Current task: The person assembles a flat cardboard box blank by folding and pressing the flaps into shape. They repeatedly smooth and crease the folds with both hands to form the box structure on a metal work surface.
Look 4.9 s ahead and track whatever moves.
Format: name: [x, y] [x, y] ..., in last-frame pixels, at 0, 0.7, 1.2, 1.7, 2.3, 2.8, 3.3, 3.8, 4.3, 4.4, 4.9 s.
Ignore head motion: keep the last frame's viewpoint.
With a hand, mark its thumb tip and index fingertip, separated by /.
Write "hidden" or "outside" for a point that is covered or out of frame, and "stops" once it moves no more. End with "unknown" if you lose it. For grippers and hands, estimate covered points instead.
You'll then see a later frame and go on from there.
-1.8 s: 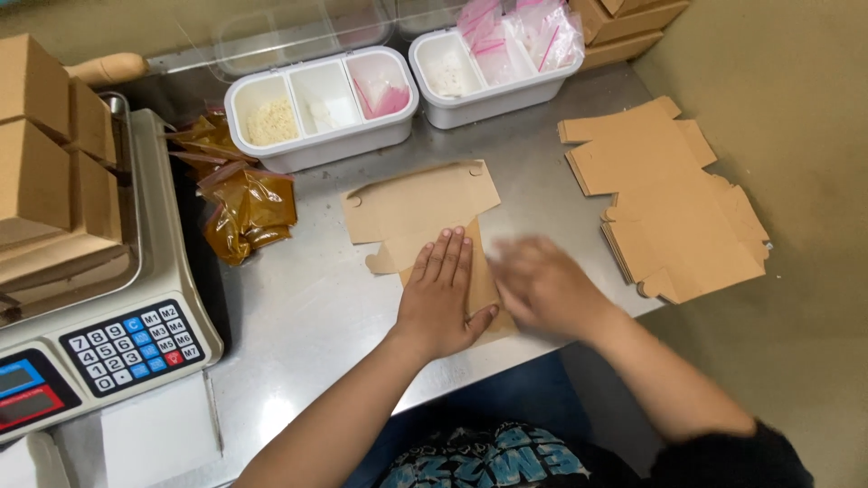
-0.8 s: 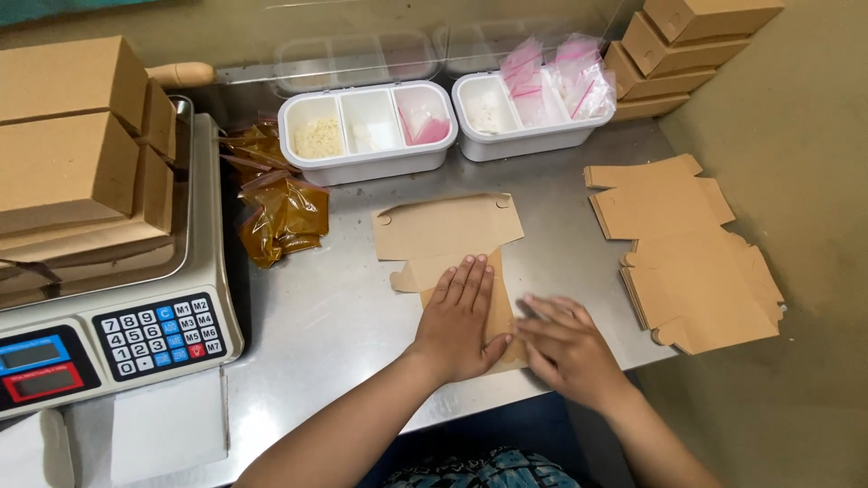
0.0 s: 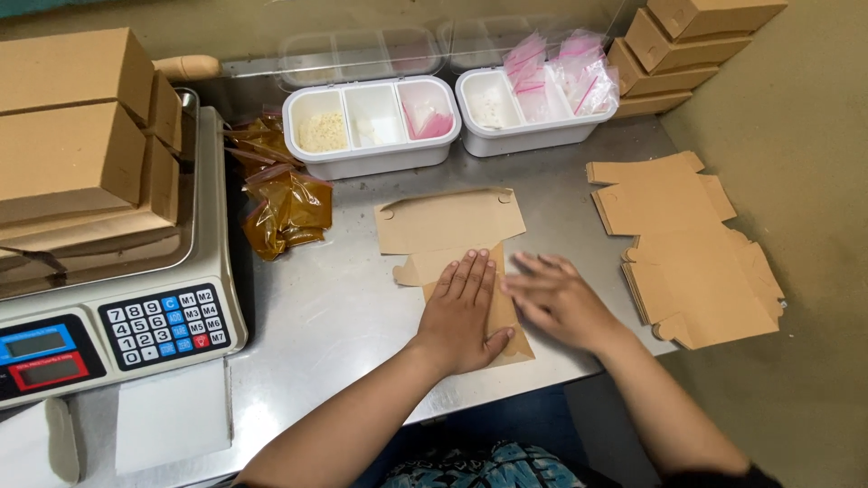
flat brown cardboard box blank: [460, 274] [460, 273] [459, 271] [460, 274] [461, 274] [460, 274] [460, 270] [447, 258] stops
left hand: [513, 331]/[491, 269] [514, 332]/[491, 270] [514, 331]/[488, 269] [516, 331]/[488, 269] [516, 331]/[491, 269] [516, 331]/[490, 269] [514, 325]/[489, 264] [500, 311]/[472, 249] stops
right hand: [519, 302]/[500, 295] [512, 286]/[497, 287] [529, 338]/[549, 354] [518, 278]/[502, 253] [521, 284]/[516, 292] [522, 317]/[528, 340] [520, 304]/[506, 298] [508, 253]/[505, 259] [502, 280]/[504, 289] [500, 267]/[487, 244] [503, 278]/[496, 272]

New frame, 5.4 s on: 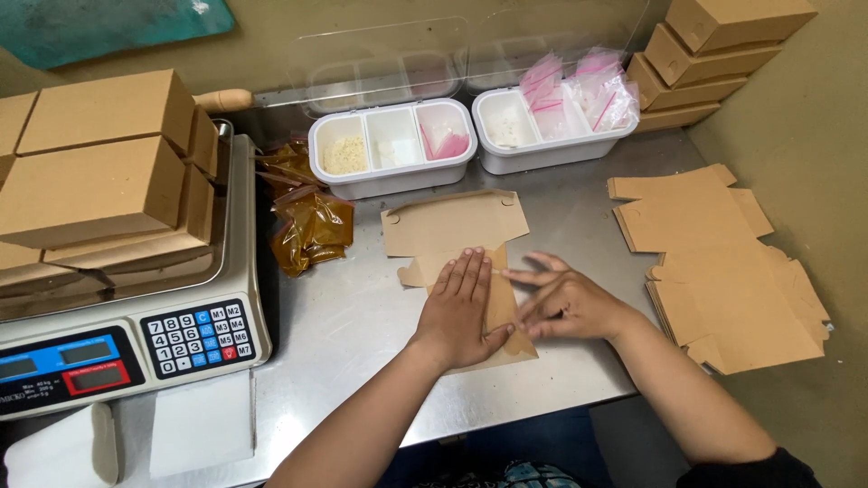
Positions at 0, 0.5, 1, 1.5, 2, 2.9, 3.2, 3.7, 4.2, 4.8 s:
left hand: [513, 329]/[486, 266] [513, 327]/[486, 266] [514, 327]/[486, 266] [513, 330]/[487, 266] [428, 313]/[399, 277] [436, 367]/[432, 317] [462, 417]/[433, 352] [464, 374]/[433, 312] [468, 376]/[427, 314] [453, 429]/[432, 376]
right hand: [523, 342]/[529, 334] [531, 349]/[535, 335] [523, 323]/[509, 295] [512, 299]/[502, 254] [467, 337]/[481, 270] [444, 356]/[431, 279] stops

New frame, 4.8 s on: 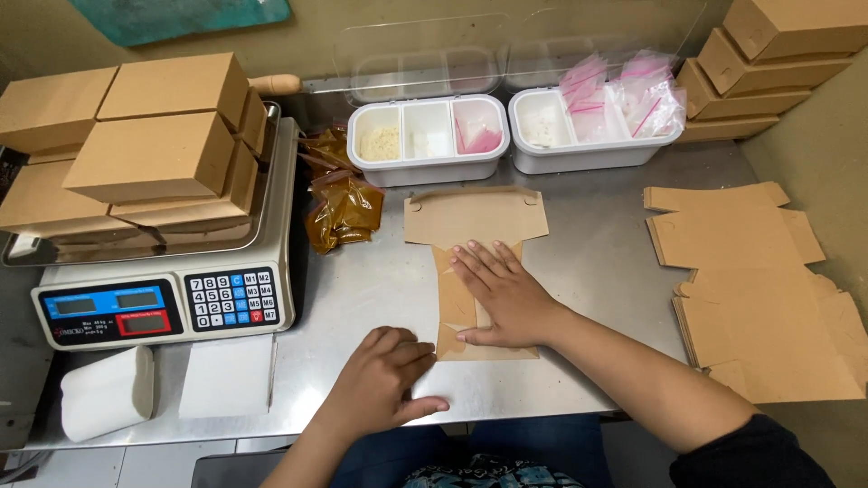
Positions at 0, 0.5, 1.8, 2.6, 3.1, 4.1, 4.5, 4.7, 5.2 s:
left hand: [450, 408]/[436, 357] [455, 401]/[442, 350] [445, 372]/[444, 338] [443, 355]/[448, 348] [446, 302]/[446, 299] [446, 343]/[445, 321] [433, 257]/[430, 257] [450, 341]/[447, 342] [434, 266]/[432, 264]

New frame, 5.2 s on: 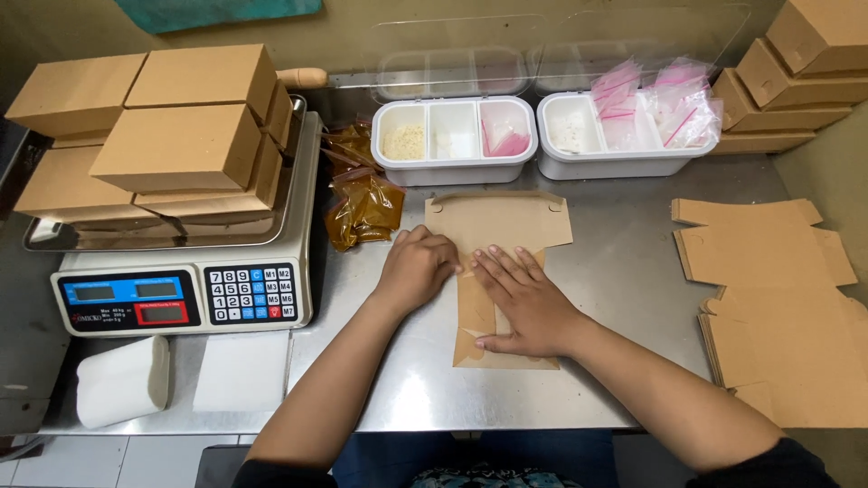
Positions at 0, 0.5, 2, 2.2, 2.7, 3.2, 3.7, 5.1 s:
left hand: [454, 270]/[452, 268] [459, 362]/[454, 348] [463, 326]/[460, 317] [457, 359]/[454, 341] [455, 265]/[449, 267] [461, 312]/[459, 306] [456, 370]/[461, 347] [466, 310]/[464, 284]

